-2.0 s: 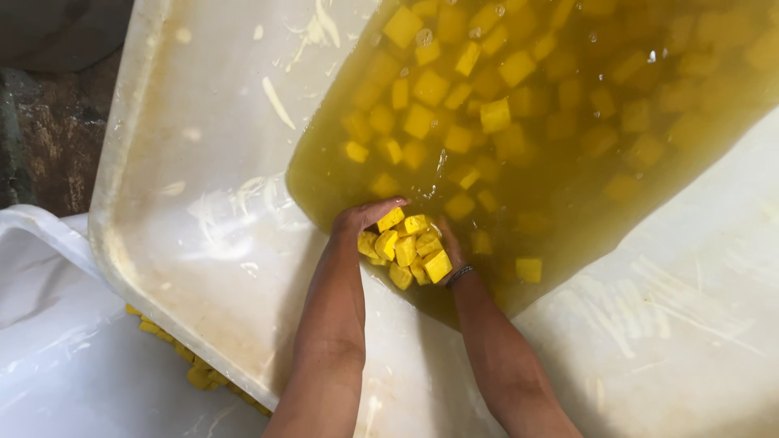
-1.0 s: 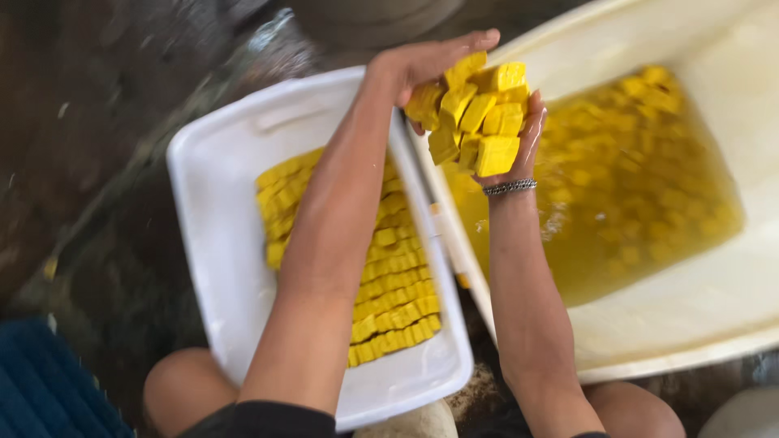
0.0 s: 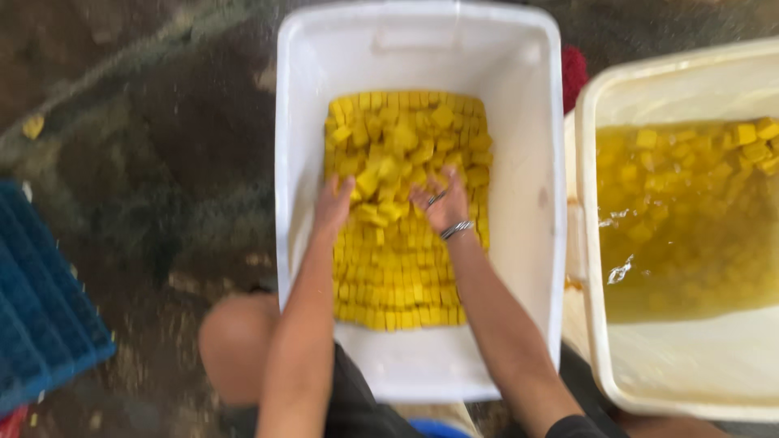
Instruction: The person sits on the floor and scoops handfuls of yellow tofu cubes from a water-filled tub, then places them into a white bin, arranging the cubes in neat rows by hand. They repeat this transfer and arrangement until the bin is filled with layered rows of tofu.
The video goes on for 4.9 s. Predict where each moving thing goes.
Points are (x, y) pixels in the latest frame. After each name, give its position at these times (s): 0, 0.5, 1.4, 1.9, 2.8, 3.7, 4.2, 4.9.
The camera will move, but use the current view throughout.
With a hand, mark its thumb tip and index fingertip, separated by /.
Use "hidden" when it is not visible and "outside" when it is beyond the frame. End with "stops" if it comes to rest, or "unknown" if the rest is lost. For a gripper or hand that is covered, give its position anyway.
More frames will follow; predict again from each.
small stack of yellow tofu cubes: hidden (456, 207) (453, 206) (422, 192) (390, 174) hidden hidden hidden
left hand: (363, 156)/(342, 151) (296, 191)/(263, 157) (294, 201)/(275, 194) (308, 199)/(289, 195) (314, 197)/(290, 182) (363, 214)/(362, 198) (403, 237)/(405, 230) (464, 292)/(463, 278)
right hand: (456, 157)/(442, 157) (486, 239)/(485, 234) (442, 210)/(452, 199) (415, 200)/(422, 188) (394, 192)/(391, 167) (478, 282)/(464, 272) (472, 297)/(456, 286) (460, 283)/(453, 273)

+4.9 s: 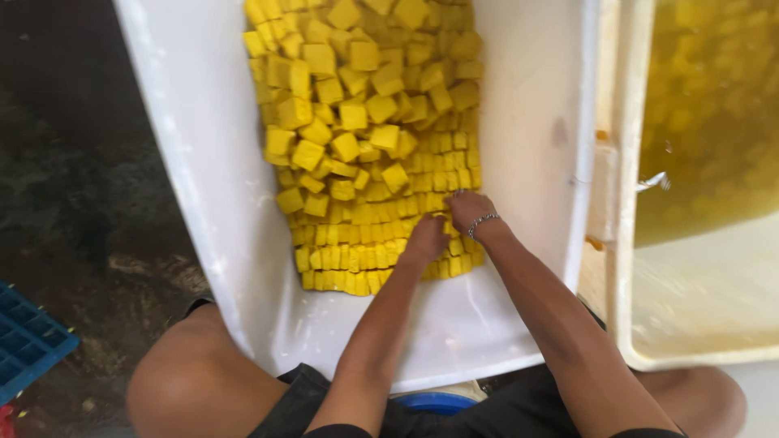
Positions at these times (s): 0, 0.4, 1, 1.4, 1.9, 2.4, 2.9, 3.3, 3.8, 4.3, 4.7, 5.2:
small stack of yellow tofu cubes: hidden (396, 177) (382, 134) (389, 69) (402, 138) (406, 122) (404, 209) (405, 225) (405, 233) (423, 232) stops
pair of yellow tofu cubes: hidden hidden (323, 156) (333, 141) (347, 163) (360, 184) (372, 202) (386, 227) (384, 232) stops
small stack of yellow tofu cubes: hidden hidden hidden hidden hidden hidden (410, 141) (410, 141) (410, 141) (406, 146) (392, 116) (396, 106)
left hand: (453, 227)/(451, 211) (368, 194)/(361, 181) (339, 156)/(312, 144) (348, 146)/(327, 133) (362, 170)/(365, 151) (373, 179)/(375, 157) (388, 198)/(367, 186) (409, 233)/(393, 213) (409, 248)/(398, 223) (429, 249)/(419, 232) (321, 171)/(311, 152) (334, 183)/(339, 153)
right hand: (448, 217)/(439, 206) (386, 184)/(398, 166) (385, 146)/(386, 128) (382, 95)/(399, 56) (393, 156)/(409, 132) (397, 147)/(412, 107) (424, 223)/(401, 195) (425, 240)/(398, 223) (418, 235)/(402, 221) (400, 156)/(405, 134) (398, 133)/(393, 116) (401, 121)/(398, 102)

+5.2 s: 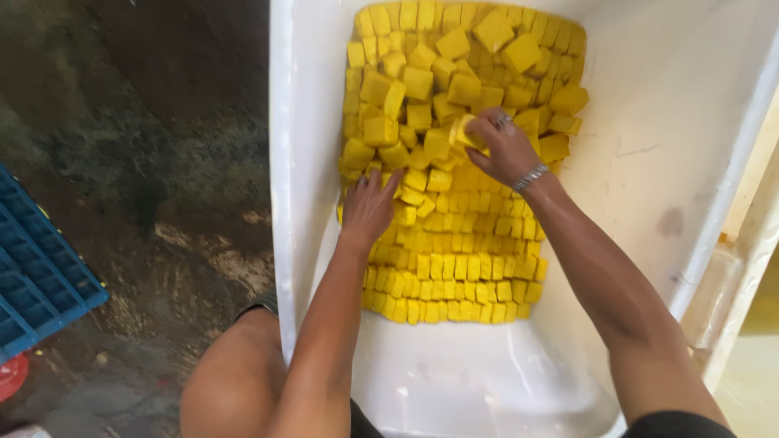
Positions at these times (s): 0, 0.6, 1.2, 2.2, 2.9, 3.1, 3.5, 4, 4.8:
small stack of yellow tofu cubes: (466, 134) (459, 140) (437, 142) (481, 68) hidden hidden hidden hidden hidden
pair of yellow tofu cubes: hidden (368, 168) (382, 133) (414, 130) (400, 192) (409, 198) (414, 191) (414, 194) hidden
left hand: (387, 197)/(399, 169) (376, 177)/(369, 150) (375, 124)/(362, 109) (430, 126)/(408, 111) (402, 199)/(401, 161) (417, 202)/(408, 168) (421, 187)/(419, 162) (403, 167)/(420, 159) (369, 150)/(358, 111)
right hand: (469, 151)/(471, 132) (452, 153)/(455, 133) (433, 160)/(437, 131) (461, 84)/(506, 35) (413, 250)/(390, 239) (420, 256)/(408, 242) (438, 203)/(460, 160) (413, 234)/(408, 204) (391, 216)/(379, 198)

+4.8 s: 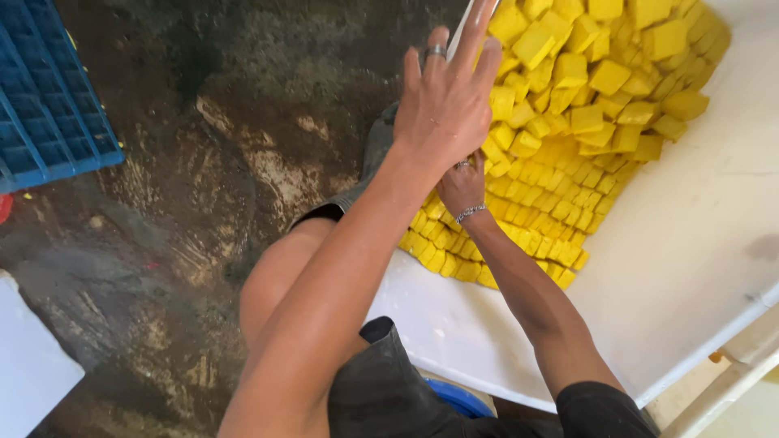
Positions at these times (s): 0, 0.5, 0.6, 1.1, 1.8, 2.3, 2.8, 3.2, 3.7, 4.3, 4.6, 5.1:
left hand: (472, 89)/(485, 41) (481, 88)/(488, 45) (483, 91)/(488, 51) (482, 90)/(488, 64) (471, 74)/(478, 53) (464, 73)/(471, 54) (469, 66)/(478, 42) (474, 67)/(481, 44) (465, 60)/(470, 35) (406, 206)/(409, 188) (397, 191)/(399, 187) (408, 196)/(411, 188)
right hand: (436, 169)/(434, 147) (438, 174)/(453, 153) (443, 167)/(459, 147) (417, 172)/(410, 143) (417, 165)/(408, 139) (419, 152)/(419, 127) (412, 190)/(410, 175) (393, 200)/(399, 180) (477, 157)/(473, 140) (409, 198)/(418, 180) (404, 199)/(415, 190) (461, 163)/(474, 144)

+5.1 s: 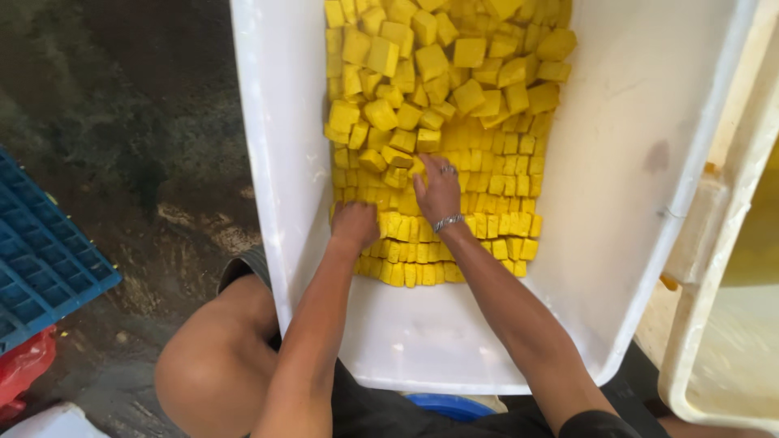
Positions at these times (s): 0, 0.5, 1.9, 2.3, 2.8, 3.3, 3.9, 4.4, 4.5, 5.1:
small stack of yellow tofu cubes: (416, 168) (462, 127) outside (510, 90) (508, 188) (499, 205) (500, 209) (476, 207) hidden hidden
yellow tofu cube: hidden hidden (405, 157) (389, 169) (474, 188) (483, 203) (482, 208) hidden hidden hidden
left hand: (372, 220)/(374, 212) (375, 172)/(381, 155) (403, 175)/(390, 130) (404, 172)/(381, 157) (488, 182)/(475, 160) (493, 212)/(483, 185) (481, 215)/(481, 183) (452, 172)/(450, 145) (405, 126)/(401, 97) (319, 89)/(292, 47)
right hand: (399, 175)/(404, 153) (450, 126)/(466, 124) (502, 32)/outside (497, 33)/outside (515, 197)/(496, 179) (509, 223)/(488, 190) (510, 212)/(497, 190) (471, 162)/(466, 150) (442, 148)/(442, 126) (450, 147)/(465, 134)

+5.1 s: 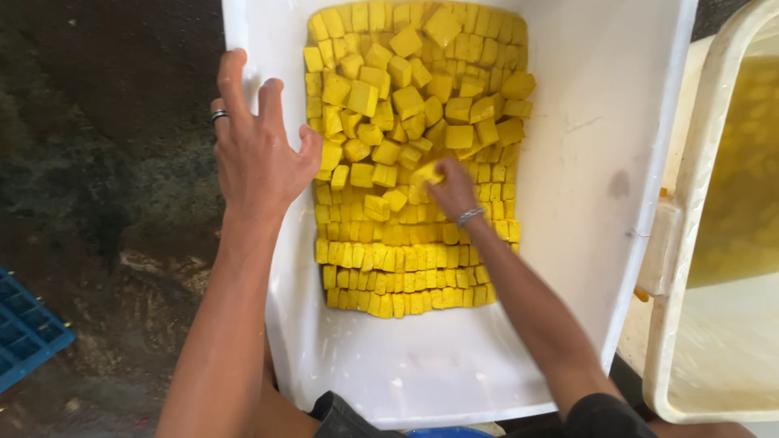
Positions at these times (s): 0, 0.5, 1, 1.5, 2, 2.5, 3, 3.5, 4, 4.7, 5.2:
small stack of yellow tofu cubes: (426, 175) (462, 120) (429, 88) (364, 93) (420, 163) (422, 218) hidden hidden hidden hidden hidden
small stack of yellow tofu cubes: (377, 207) (377, 207) (377, 207) (377, 207) (377, 207) (377, 207) (372, 199) (386, 199) (359, 174) (376, 163) (383, 96)
left hand: (302, 130)/(276, 92) (311, 131)/(281, 98) (326, 123)/(295, 93) (333, 119)/(305, 90) (315, 102)/(275, 47) (294, 170)/(248, 110) (306, 167)/(262, 103) (308, 170)/(263, 103) (308, 175)/(259, 106) (306, 174)/(250, 106) (312, 173)/(256, 107)
right hand: (424, 176)/(437, 164) (448, 129)/(456, 109) (413, 99)/(433, 65) (370, 112)/(350, 89) (415, 184)/(423, 140) (434, 236)/(411, 222) (402, 208)/(390, 192) (405, 205)/(402, 185) (382, 186)/(375, 171) (387, 171)/(393, 146) (391, 107)/(410, 72)

